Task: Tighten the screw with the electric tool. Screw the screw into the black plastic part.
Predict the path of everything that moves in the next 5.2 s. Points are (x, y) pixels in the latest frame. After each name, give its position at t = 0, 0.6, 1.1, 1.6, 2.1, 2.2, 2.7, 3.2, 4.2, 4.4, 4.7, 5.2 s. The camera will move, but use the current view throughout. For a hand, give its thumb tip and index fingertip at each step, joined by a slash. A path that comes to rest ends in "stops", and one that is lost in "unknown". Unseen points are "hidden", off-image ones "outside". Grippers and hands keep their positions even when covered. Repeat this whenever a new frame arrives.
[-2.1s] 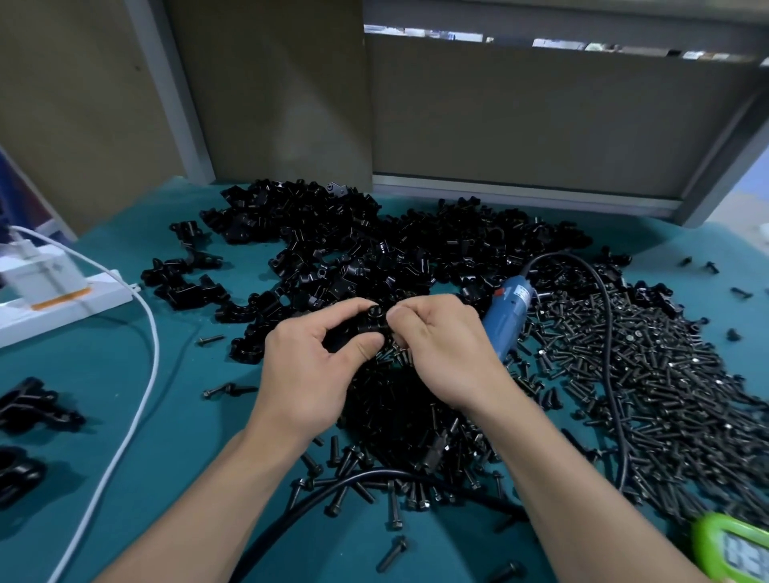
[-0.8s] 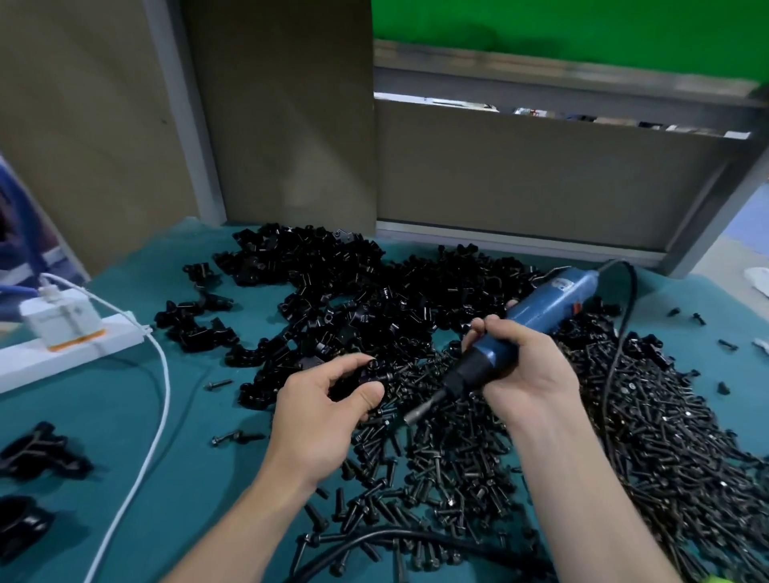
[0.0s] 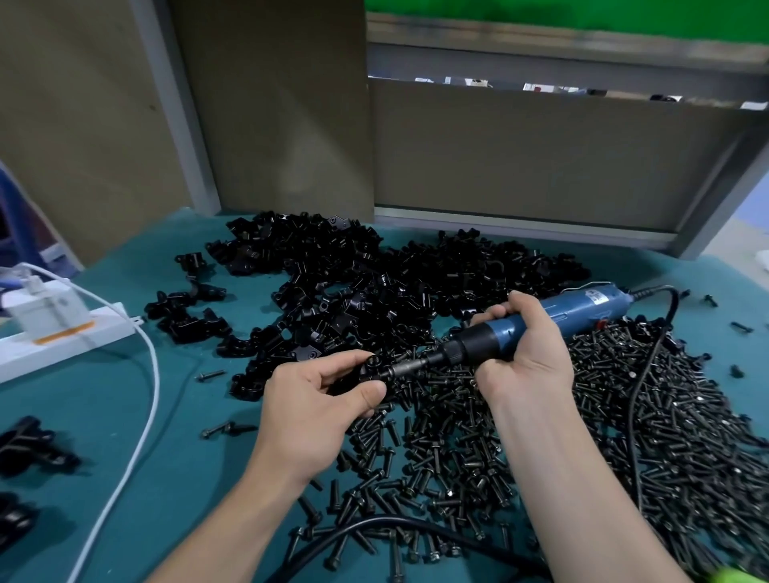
blue electric screwdriver: (523, 327) (520, 326) (518, 324) (519, 325) (517, 319) (517, 313) (535, 307) (503, 329) (451, 337) (437, 336) (434, 344) (434, 344)
black plastic ring clamp: (354, 377) (353, 377) (352, 378) (354, 378) (361, 383) (362, 385) (370, 393) (356, 388) (332, 358) (313, 353) (312, 353) (350, 367)
dark metal screw: (383, 374) (381, 374) (379, 375) (379, 374) (374, 377) (374, 377) (371, 377) (366, 372) hidden hidden hidden hidden
left hand: (390, 386)/(378, 351) (384, 385)/(373, 350) (382, 388)/(371, 349) (388, 391)/(374, 352) (388, 401)/(374, 361) (389, 399)/(371, 361) (389, 404)/(383, 371) (368, 392)/(364, 364) (345, 344)/(342, 346) (325, 337)/(320, 335) (345, 362)/(323, 328) (384, 375)/(368, 344)
right hand: (496, 293)/(513, 299) (492, 289)/(508, 294) (487, 290)/(505, 293) (489, 290)/(505, 297) (486, 287)/(511, 284) (487, 285)/(511, 280) (518, 278)/(515, 250) (489, 291)/(483, 287) (442, 329)/(455, 331) (443, 335)/(458, 329) (429, 438)/(433, 443) (447, 422)/(430, 418)

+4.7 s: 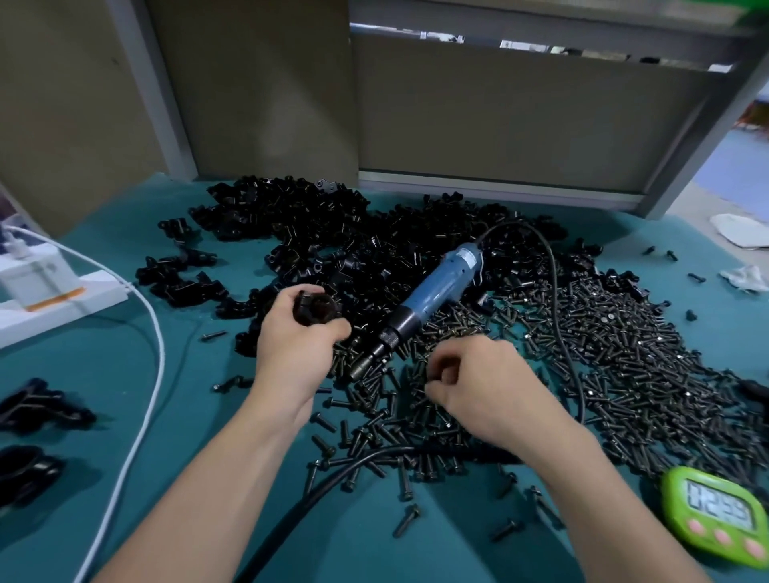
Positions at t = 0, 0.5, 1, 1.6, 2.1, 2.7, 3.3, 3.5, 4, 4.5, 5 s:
black plastic ring clamp: (314, 309) (353, 319) (391, 346) (399, 337) (402, 340) (407, 349) (409, 350) (411, 354) (409, 355) (426, 368) (306, 304)
dark metal screw: hidden (428, 360) (441, 339) (432, 343) (437, 340) (434, 341) (434, 342) (435, 343) (435, 344) hidden hidden
left hand: (345, 317)/(323, 285) (384, 326)/(369, 297) (422, 358)/(414, 328) (419, 358)/(426, 319) (435, 366)/(430, 327) (428, 373)/(439, 329) (426, 374)/(452, 330) (417, 369)/(453, 328) (405, 370)/(448, 332) (401, 366)/(453, 341) (327, 299)/(317, 286)
right hand: (427, 381)/(431, 385) (442, 367)/(428, 363) (451, 342)/(447, 327) (431, 348)/(429, 346) (445, 339)/(442, 337) (437, 335)/(432, 364) (436, 336)/(444, 378) (435, 338)/(441, 374) (437, 336)/(430, 355) (438, 325)/(434, 372) (447, 291)/(455, 321)

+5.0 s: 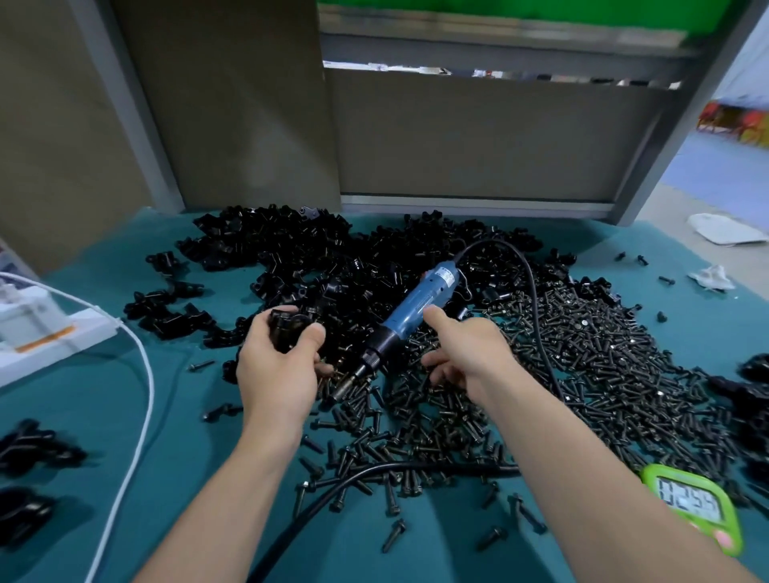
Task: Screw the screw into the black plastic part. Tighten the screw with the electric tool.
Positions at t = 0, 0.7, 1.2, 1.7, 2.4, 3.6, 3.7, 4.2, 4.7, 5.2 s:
blue electric screwdriver: (405, 317) (427, 322) (479, 317) (488, 307) (486, 311) (480, 312) (478, 312) (477, 312) (475, 306) (485, 300)
black plastic ring clamp: (290, 329) (314, 338) (333, 349) (356, 375) (351, 375) stops
left hand: (311, 323)/(300, 311) (337, 333)/(333, 331) (356, 339)/(356, 347) (362, 339)/(371, 355) (359, 343)/(366, 362) (355, 343)/(366, 360) (356, 343)/(364, 362) (356, 342)/(365, 360) (350, 341)/(363, 369) (352, 341)/(353, 378)
right hand: (426, 308)/(435, 336) (404, 319)/(425, 312) (460, 282)/(475, 292) (468, 277)/(483, 284) (468, 279)/(484, 288) (459, 283)/(476, 291) (456, 283)/(474, 291) (454, 284)/(472, 293) (455, 277)/(471, 284) (478, 270)/(476, 259)

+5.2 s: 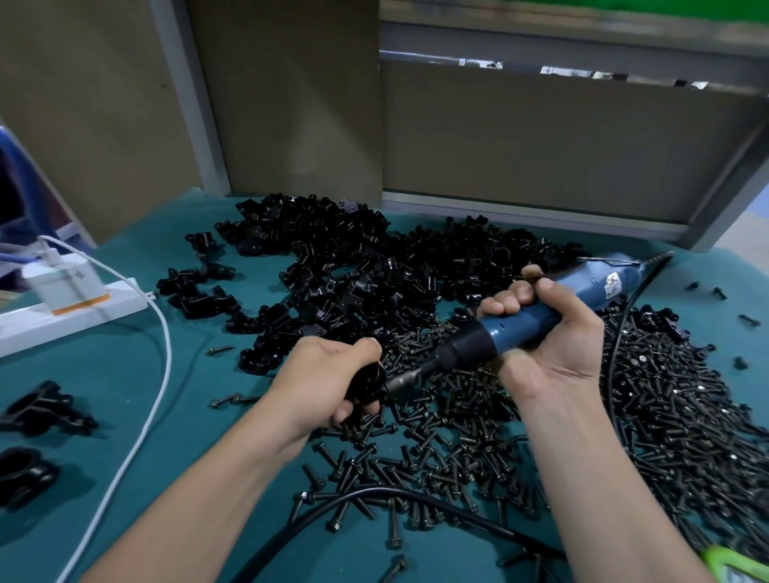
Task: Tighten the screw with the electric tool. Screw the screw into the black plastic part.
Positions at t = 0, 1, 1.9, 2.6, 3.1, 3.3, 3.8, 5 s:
blue electric screwdriver: (529, 320) (418, 332) (407, 362) stops
black plastic ring clamp: (364, 382) (205, 357) (21, 425) outside stops
black plastic clamp half: hidden hidden hidden (354, 310) (374, 379) (402, 390) (399, 347) (365, 356)
left hand: (374, 346)/(370, 386) (188, 352)/(184, 337) outside (352, 349)/(341, 285) (356, 346)/(387, 351) (380, 368)/(400, 361) (370, 400)/(376, 323) (360, 360)/(377, 333)
right hand: (524, 286)/(523, 273) (389, 318)/(408, 301) (291, 349)/(304, 301) (363, 324)/(357, 297) (381, 408)/(388, 375) (408, 404)/(406, 348) (379, 376)/(384, 369) (365, 392)/(378, 346)

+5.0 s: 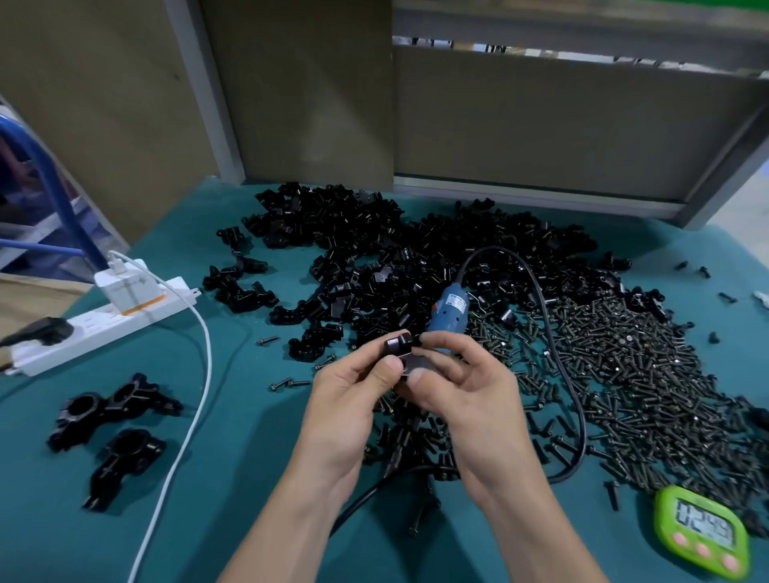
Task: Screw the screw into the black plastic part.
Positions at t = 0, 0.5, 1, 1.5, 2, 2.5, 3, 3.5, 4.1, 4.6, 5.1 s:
black plastic clamp half: (406, 355) (384, 346) (379, 344) (388, 339) (402, 359) (404, 360) (414, 362) (426, 371) (418, 349) (422, 354) (425, 352)
small black plastic clamp half: hidden hidden hidden (436, 335) (436, 355) (431, 356) (439, 362) (447, 368) (431, 354) (433, 357) (436, 357)
left hand: (403, 359)/(414, 335) (377, 346)/(397, 331) (372, 333)/(393, 331) (390, 332)/(405, 330) (404, 347)/(417, 351) (404, 349)/(418, 349) (423, 355)/(424, 309) (455, 383)/(461, 334) (429, 346)/(434, 327) (444, 370)/(441, 334) (441, 360)/(445, 335)
right hand: (406, 382)/(417, 347) (439, 339)/(437, 327) (515, 317)/(494, 296) (435, 344)/(438, 316) (434, 368)/(440, 332) (440, 354)/(438, 332) (449, 346)/(431, 346) (450, 341)/(443, 343) (429, 367)/(430, 337) (420, 374)/(428, 346) (420, 377)/(432, 354)

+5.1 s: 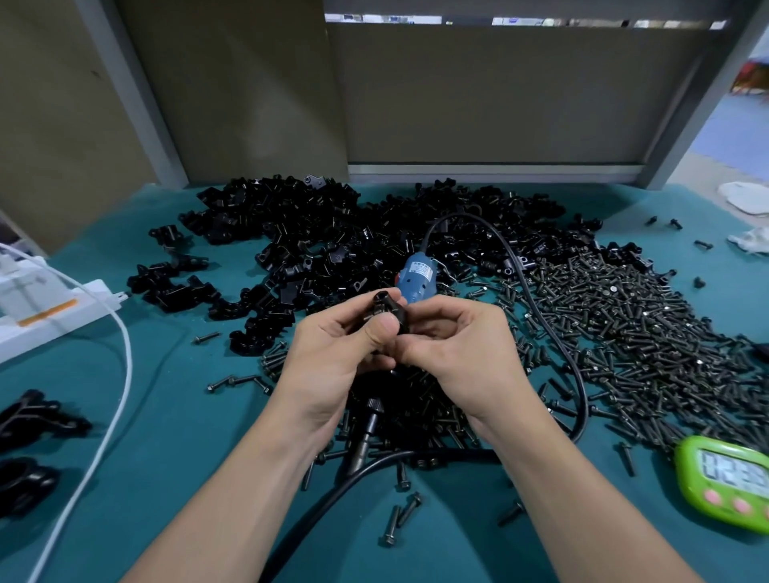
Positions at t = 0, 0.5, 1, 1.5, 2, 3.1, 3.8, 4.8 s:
black plastic clamp half: (382, 313) (362, 311) (370, 316) (373, 316) (376, 319) (377, 329) stops
small black plastic clamp half: (396, 317) (375, 317) (384, 321) (387, 321) (389, 324) (392, 321) stops
left hand: (398, 312)/(403, 288) (371, 308)/(380, 295) (379, 313)/(382, 298) (383, 317)/(386, 301) (393, 318)/(394, 298) (406, 338)/(409, 299) (409, 342)/(409, 297) (411, 332)/(413, 296)
right hand: (382, 348)/(393, 318) (451, 427)/(443, 402) (447, 372)/(450, 370) (437, 380)/(449, 382) (422, 323)/(430, 323) (403, 307)/(413, 341) (410, 304)/(425, 352) (406, 319)/(411, 345)

